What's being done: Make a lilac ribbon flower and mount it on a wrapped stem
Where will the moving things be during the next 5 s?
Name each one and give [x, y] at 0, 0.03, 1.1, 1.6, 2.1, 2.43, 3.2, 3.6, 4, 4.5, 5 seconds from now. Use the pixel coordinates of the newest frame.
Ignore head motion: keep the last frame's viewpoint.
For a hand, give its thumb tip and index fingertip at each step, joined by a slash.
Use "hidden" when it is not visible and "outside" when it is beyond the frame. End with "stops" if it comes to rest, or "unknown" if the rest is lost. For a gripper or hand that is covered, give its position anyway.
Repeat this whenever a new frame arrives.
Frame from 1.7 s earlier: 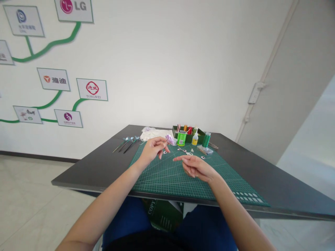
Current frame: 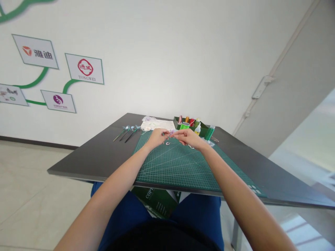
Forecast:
lilac ribbon flower: [172, 133] [172, 133] [169, 127] [170, 133] [169, 137] [167, 136] [168, 136] [173, 140] [175, 144] [172, 142] [169, 137]
left hand: [172, 134]/[170, 134] [172, 135]/[171, 135] [164, 130]/[167, 132] [164, 135]/[168, 137] [163, 137]/[167, 139] [163, 137]/[166, 139] [163, 137]/[166, 139] [171, 142]/[171, 143] [175, 146]/[172, 147] [172, 143]/[169, 145] [167, 139]/[167, 139]
right hand: [172, 137]/[170, 138] [172, 136]/[170, 137] [168, 136]/[165, 138] [173, 138]/[166, 140] [169, 129]/[165, 132] [167, 133]/[164, 137] [169, 139]/[167, 142] [177, 147]/[171, 149] [177, 152]/[172, 154] [175, 153]/[168, 154] [171, 146]/[166, 148]

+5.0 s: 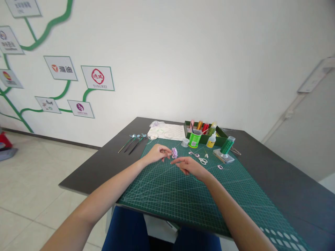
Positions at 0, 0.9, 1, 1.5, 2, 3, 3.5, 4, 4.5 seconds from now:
lilac ribbon flower: [174, 153] [169, 152] [169, 151] [168, 150] [168, 150] [173, 163] [171, 154] [170, 153] [167, 148]
left hand: [171, 156]/[172, 155] [168, 154]/[167, 155] [167, 154]/[167, 155] [167, 152]/[167, 153] [167, 152]/[167, 154] [168, 162]/[171, 166] [168, 154]/[170, 157] [168, 155]/[168, 157] [166, 150]/[165, 153]
right hand: [175, 166]/[170, 166] [169, 158]/[166, 163] [168, 158]/[165, 163] [169, 157]/[166, 163] [170, 157]/[167, 163] [171, 154]/[167, 159] [173, 154]/[170, 159] [170, 156]/[168, 159] [169, 153]/[166, 155]

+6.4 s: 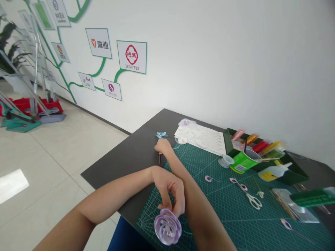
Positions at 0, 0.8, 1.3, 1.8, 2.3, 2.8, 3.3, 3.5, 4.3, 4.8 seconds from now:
lilac ribbon flower: [167, 227] [204, 188] [224, 154] [218, 114] [213, 136] [222, 156] [222, 175] [222, 177] [225, 184] [225, 182]
black wrapped stem with pale blue leaves: hidden [284, 239] outside outside outside outside [257, 249] outside stops
gold-tipped wrapped stem with pale blue leaves: hidden [280, 241] outside outside outside outside stops
silver-tipped wrapped stem with pale blue leaves: hidden [285, 247] outside outside outside outside outside outside hidden hidden
left hand: [169, 216]/[162, 222] [202, 189]/[197, 189] [221, 158]/[218, 157] [216, 121]/[215, 119] [215, 140]/[210, 139] [221, 159]/[217, 157] [227, 183]/[219, 176] [227, 185]/[221, 177] [227, 188]/[220, 183] [227, 188]/[220, 182]

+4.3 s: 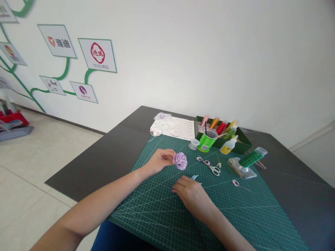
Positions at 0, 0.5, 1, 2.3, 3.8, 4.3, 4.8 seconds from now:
lilac ribbon flower: [180, 161] [180, 160] [183, 165] [183, 160] [186, 158] [174, 142] [177, 147]
left hand: [179, 163]/[179, 162] [180, 164]/[179, 161] [183, 168]/[182, 165] [180, 162]/[180, 164] [185, 161]/[182, 161] [174, 147]/[171, 146] [178, 151]/[174, 149]
right hand: [175, 188]/[175, 195] [192, 220]/[214, 242] [192, 173]/[190, 179] [188, 177]/[179, 178] [197, 167]/[191, 161] [209, 165]/[209, 168] [203, 171]/[213, 198]

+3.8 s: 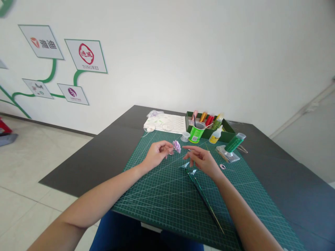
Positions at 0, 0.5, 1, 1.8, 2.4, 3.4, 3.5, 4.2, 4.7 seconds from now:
lilac ribbon flower: [177, 146] [166, 133] [168, 137] [165, 130] [147, 119] [146, 131] [150, 130] [147, 95] [196, 61]
black wrapped stem with pale blue leaves: [200, 191] [200, 191] [200, 191] [201, 191] [199, 179] [204, 167] [203, 166] [204, 162] [196, 161]
left hand: [175, 148]/[174, 150] [166, 137]/[163, 138] [169, 140]/[166, 140] [166, 135]/[164, 136] [154, 127]/[152, 129] [146, 136]/[144, 137] [149, 135]/[147, 135] [153, 102]/[144, 109] [186, 66]/[190, 76]
right hand: [186, 153]/[182, 149] [197, 152]/[198, 154] [192, 156]/[202, 179] [189, 177]/[190, 179] [185, 167]/[188, 170] [194, 148]/[193, 156] [195, 148]/[193, 155] [193, 150]/[197, 156] [186, 157]/[190, 162]

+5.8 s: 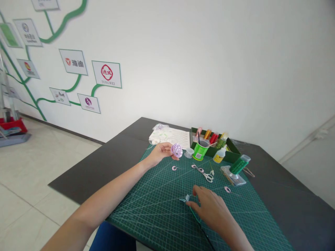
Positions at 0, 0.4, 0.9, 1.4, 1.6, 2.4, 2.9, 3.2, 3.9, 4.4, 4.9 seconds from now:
lilac ribbon flower: [177, 151] [169, 139] [169, 140] [174, 147] [177, 149] [178, 152] [190, 180] [198, 201] outside [208, 242] [198, 238]
black wrapped stem with pale blue leaves: [200, 224] [200, 224] [189, 216] hidden hidden hidden hidden hidden hidden hidden hidden
left hand: [176, 153]/[176, 152] [169, 142]/[170, 141] [170, 144]/[170, 142] [175, 151]/[175, 149] [177, 154]/[180, 152] [176, 156]/[174, 155] [184, 180]/[185, 182] [186, 198]/[190, 208] [204, 240]/outside [190, 229]/[193, 245] [179, 230]/[185, 248]
right hand: [190, 201]/[192, 200] [188, 203]/[180, 198] [180, 191]/[177, 195] [191, 184]/[200, 199] [179, 166]/[178, 159] [185, 169]/[180, 171] [193, 208]/[182, 207] [204, 246]/[188, 241] [236, 236]/[205, 208] outside/[188, 227] outside

